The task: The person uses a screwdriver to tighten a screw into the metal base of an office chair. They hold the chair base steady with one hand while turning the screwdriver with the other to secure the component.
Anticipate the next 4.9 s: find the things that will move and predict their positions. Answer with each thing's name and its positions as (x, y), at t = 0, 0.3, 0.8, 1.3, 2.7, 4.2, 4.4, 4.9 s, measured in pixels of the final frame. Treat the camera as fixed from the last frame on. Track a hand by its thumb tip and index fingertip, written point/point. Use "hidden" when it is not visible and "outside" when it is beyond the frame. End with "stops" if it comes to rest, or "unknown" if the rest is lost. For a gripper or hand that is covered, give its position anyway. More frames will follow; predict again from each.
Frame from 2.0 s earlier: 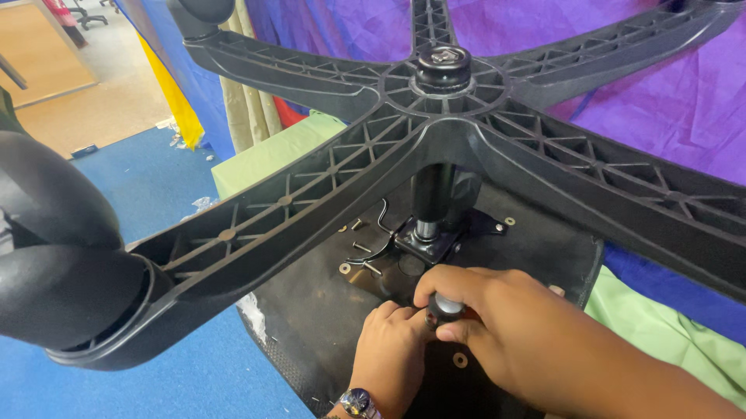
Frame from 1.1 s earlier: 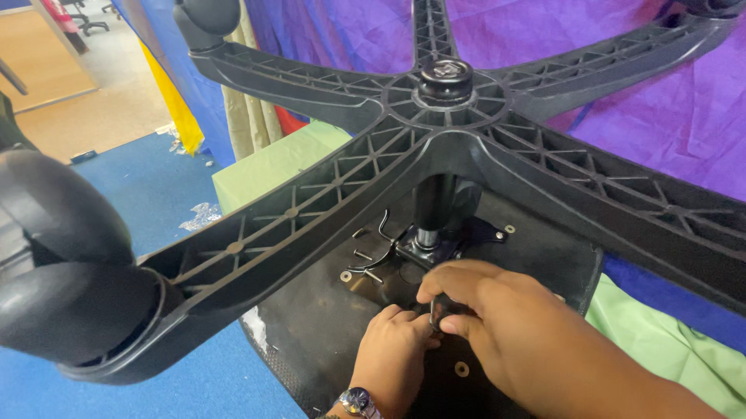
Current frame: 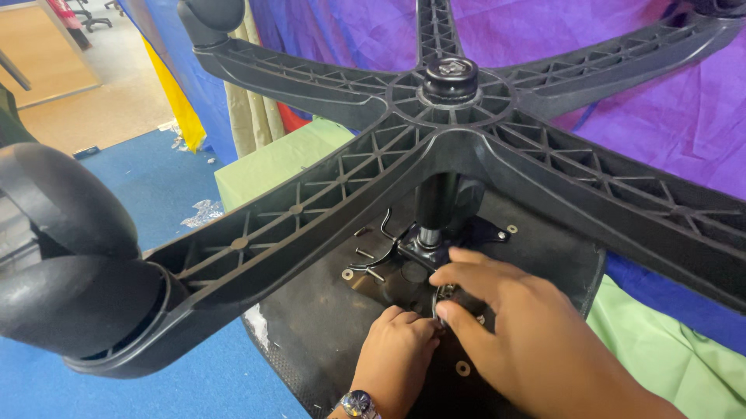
black and red screwdriver: (446, 308) (442, 316) (453, 300) (471, 287) (462, 296) (482, 292) (495, 295) (475, 313)
left hand: (436, 343)/(437, 333) (427, 341)/(427, 341) (435, 344)/(429, 340) (435, 343)/(434, 337) (437, 344)/(431, 338) (434, 341)/(439, 326) (434, 339)/(440, 321) (350, 286)/(344, 261)
right hand: (441, 307)/(438, 269) (442, 341)/(427, 319) (462, 321)/(445, 293) (449, 298)/(467, 260) (434, 315)/(441, 265) (468, 281)/(504, 253) (498, 273)/(530, 262) (510, 289)/(519, 286)

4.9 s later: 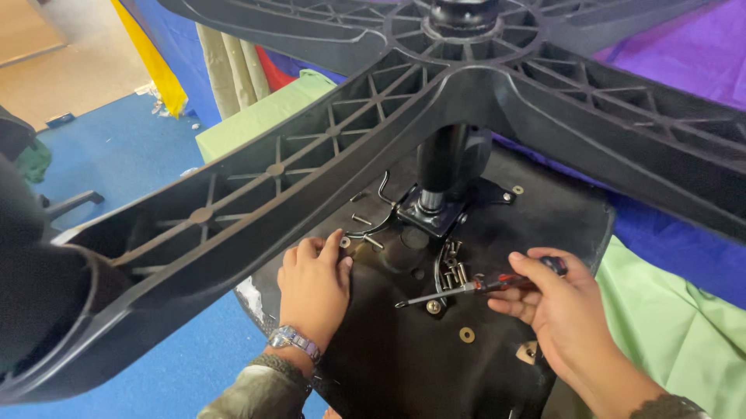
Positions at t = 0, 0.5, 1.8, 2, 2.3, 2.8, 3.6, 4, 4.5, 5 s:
black and red screwdriver: (483, 284) (473, 293) (474, 291) (473, 291) (473, 291) (473, 292) (474, 284) (472, 275) (441, 267) (428, 236)
silver screw: (373, 241) (373, 241) (363, 229) hidden hidden hidden hidden hidden hidden hidden
left hand: (347, 259)/(340, 232) (350, 260)/(338, 232) (353, 226)/(351, 224) (333, 227)/(327, 231) (344, 225)/(335, 226) (342, 224)/(336, 231) (338, 217)/(336, 231) (338, 226)/(334, 229) (347, 220)/(342, 226) (355, 234)/(346, 227)
right hand: (521, 258)/(530, 255) (503, 261)/(509, 261) (500, 261)/(507, 259) (499, 262)/(506, 258) (498, 262)/(507, 258) (499, 262)/(506, 258) (506, 256)/(513, 243) (503, 243)/(510, 232) (468, 233)/(473, 219) (436, 202)/(454, 190)

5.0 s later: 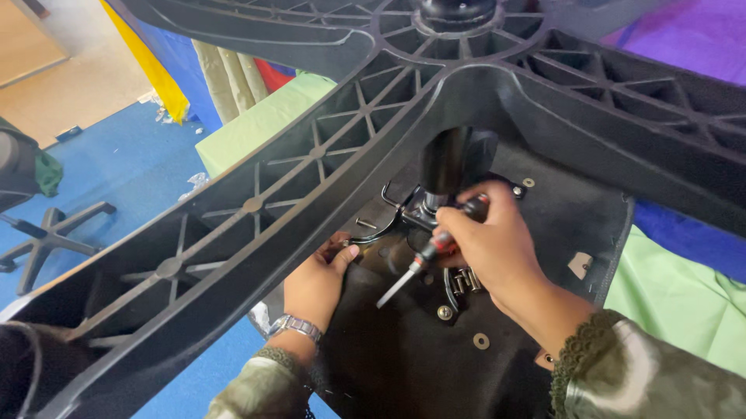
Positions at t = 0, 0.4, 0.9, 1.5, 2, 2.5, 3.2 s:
black and red screwdriver: (434, 249) (465, 246) (489, 251) (410, 259) (409, 190) (367, 168) (308, 137)
left hand: (357, 247)/(348, 239) (361, 249)/(343, 236) (358, 247)/(348, 237) (356, 251)/(335, 267) (356, 251)/(340, 249) (352, 251)/(350, 260) (350, 250)/(344, 250)
right hand: (439, 213)/(459, 198) (415, 184)/(443, 172) (422, 186)/(438, 186) (407, 187)/(418, 203) (371, 181)/(381, 167) (378, 170)/(385, 174) (305, 168)/(299, 122)

